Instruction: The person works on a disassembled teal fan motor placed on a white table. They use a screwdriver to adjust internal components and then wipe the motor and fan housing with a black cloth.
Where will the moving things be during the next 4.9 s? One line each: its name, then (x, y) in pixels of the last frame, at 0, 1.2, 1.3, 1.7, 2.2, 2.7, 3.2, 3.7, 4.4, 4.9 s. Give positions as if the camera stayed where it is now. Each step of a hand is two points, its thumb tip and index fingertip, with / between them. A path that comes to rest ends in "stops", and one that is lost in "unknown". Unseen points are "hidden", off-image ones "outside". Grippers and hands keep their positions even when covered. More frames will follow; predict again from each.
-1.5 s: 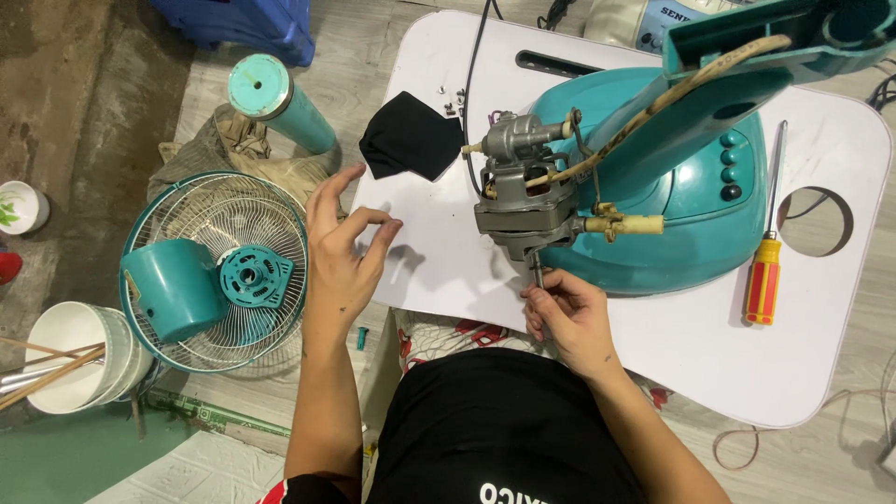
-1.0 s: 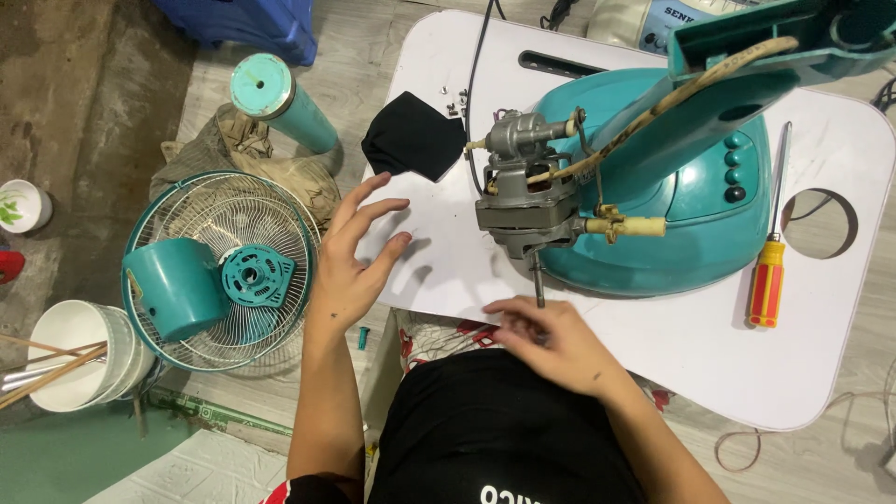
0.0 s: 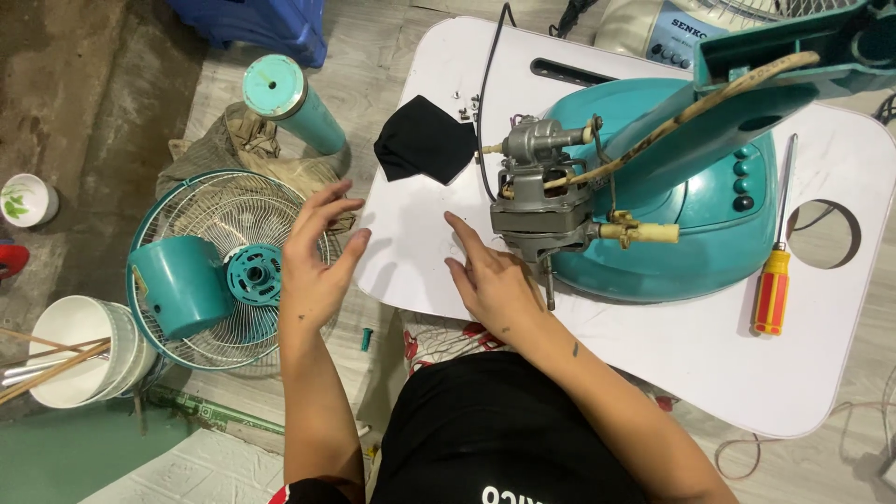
left hand: (371, 230)/(365, 202) (546, 280)/(547, 266) (548, 279)/(549, 270) (542, 271)/(541, 268) (542, 271)/(537, 270) (537, 272)/(535, 270) (534, 270)/(529, 272) (517, 268)/(518, 264) (450, 248)/(449, 246) (441, 249)/(440, 243)
right hand: (451, 265)/(447, 220) (552, 304)/(533, 326) (549, 303)/(535, 329) (546, 302)/(535, 325) (547, 297)/(534, 301) (549, 291)/(536, 305) (548, 292)/(539, 303) (555, 290)/(538, 303) (549, 295)/(547, 289) (550, 295)/(545, 287)

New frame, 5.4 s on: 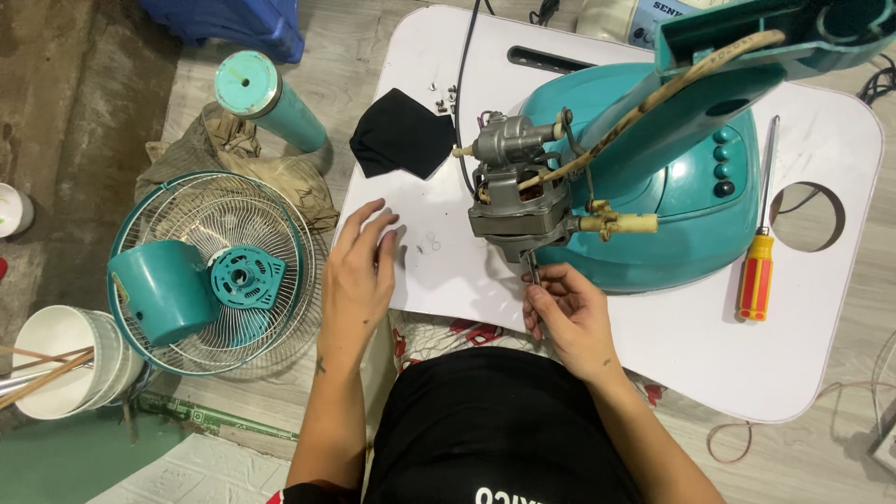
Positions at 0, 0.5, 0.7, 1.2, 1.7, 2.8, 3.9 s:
left hand: (390, 228)/(399, 217) (438, 246)/(433, 247) (414, 270)/(412, 273) outside (284, 201)/(292, 181) (519, 266)/(506, 283) (487, 252)/(464, 250)

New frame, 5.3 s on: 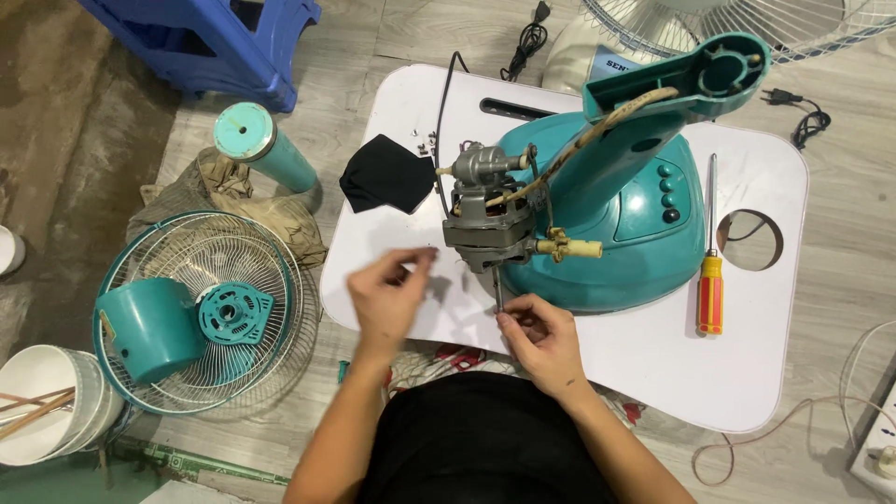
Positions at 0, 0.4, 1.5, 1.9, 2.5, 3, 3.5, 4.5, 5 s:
black cloth: (386, 175) (390, 172) (538, 330) (510, 306) (508, 312) (514, 315) (511, 303) (511, 305) (521, 306)
small metal washer: (434, 252) (432, 241) (425, 209) stops
left hand: (430, 257)/(431, 255) (404, 202)/(404, 178) (472, 314)/(473, 309) (494, 304)/(493, 319) (494, 308)/(490, 322) (493, 309)/(489, 323) (482, 299)/(478, 322) (495, 316)/(478, 319) (494, 316)/(482, 312)
right hand: (499, 319)/(501, 320) (502, 319)/(501, 317) (545, 320)/(546, 310) (507, 303)/(493, 293) (506, 298)/(492, 290) (519, 307)/(506, 297) (498, 301)/(483, 288) (498, 305)/(482, 302) (503, 306)/(484, 297)

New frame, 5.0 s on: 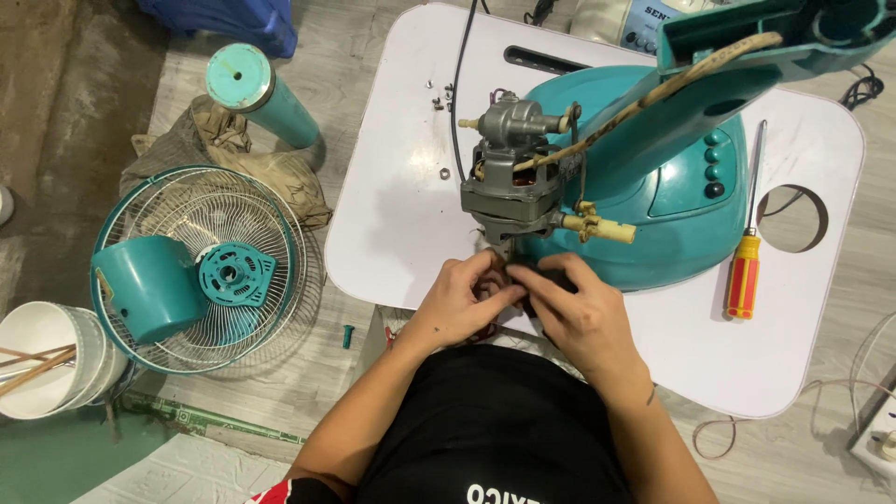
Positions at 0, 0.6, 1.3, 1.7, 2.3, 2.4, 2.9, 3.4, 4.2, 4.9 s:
black cloth: (547, 281) (552, 281) (548, 276) (548, 275) (551, 296) (542, 286) (593, 286) (578, 296) (619, 220) (611, 264)
left hand: (519, 293)/(506, 288) (519, 285)/(508, 290) (523, 289)/(507, 290) (508, 277)/(505, 299) (515, 279)/(512, 301) (516, 281)/(511, 302) (520, 282)/(517, 300) (522, 285)/(519, 304) (515, 279)/(516, 298) (511, 280)/(513, 298)
right hand: (530, 282)/(511, 272) (535, 276)/(519, 269) (524, 276)/(512, 266) (527, 270)/(510, 259) (568, 254)/(564, 245) (547, 259)/(546, 247) (598, 262)/(600, 254) (589, 257)/(587, 243) (603, 234)/(585, 212) (601, 225)/(601, 226)

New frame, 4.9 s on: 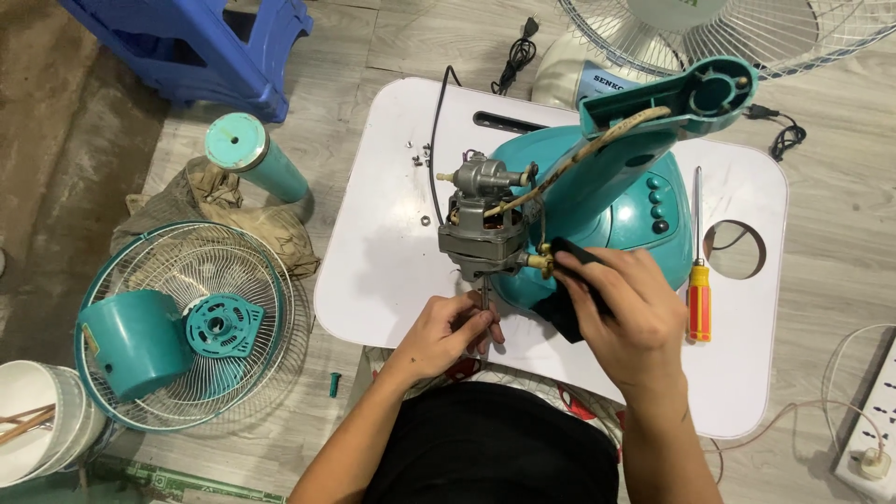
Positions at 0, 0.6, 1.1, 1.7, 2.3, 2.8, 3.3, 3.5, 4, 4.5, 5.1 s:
black cloth: (568, 294) (556, 285) (606, 293) (634, 289) (579, 291) (570, 304) (569, 305) (571, 306) (568, 303) (564, 308) (561, 308)
right hand: (558, 261)/(558, 262) (557, 256)/(555, 248) (616, 275)/(637, 250) (661, 259)/(677, 258) (562, 273)/(554, 249) (562, 274)/(547, 246) (564, 272)/(549, 246) (559, 266)/(549, 249) (560, 270)/(554, 249) (560, 272)/(541, 243) (553, 264)/(546, 246)

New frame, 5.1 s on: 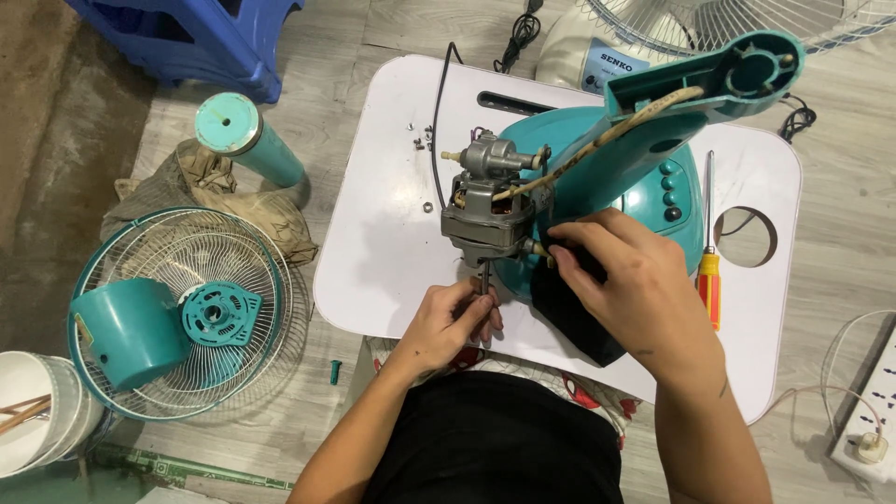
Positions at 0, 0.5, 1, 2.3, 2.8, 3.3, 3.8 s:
right hand: (561, 254)/(555, 235) (568, 269)/(544, 244) (565, 281)/(528, 234) (587, 251)/(574, 239) (566, 251)/(539, 232) (561, 257)/(524, 226) (629, 284)/(616, 278)

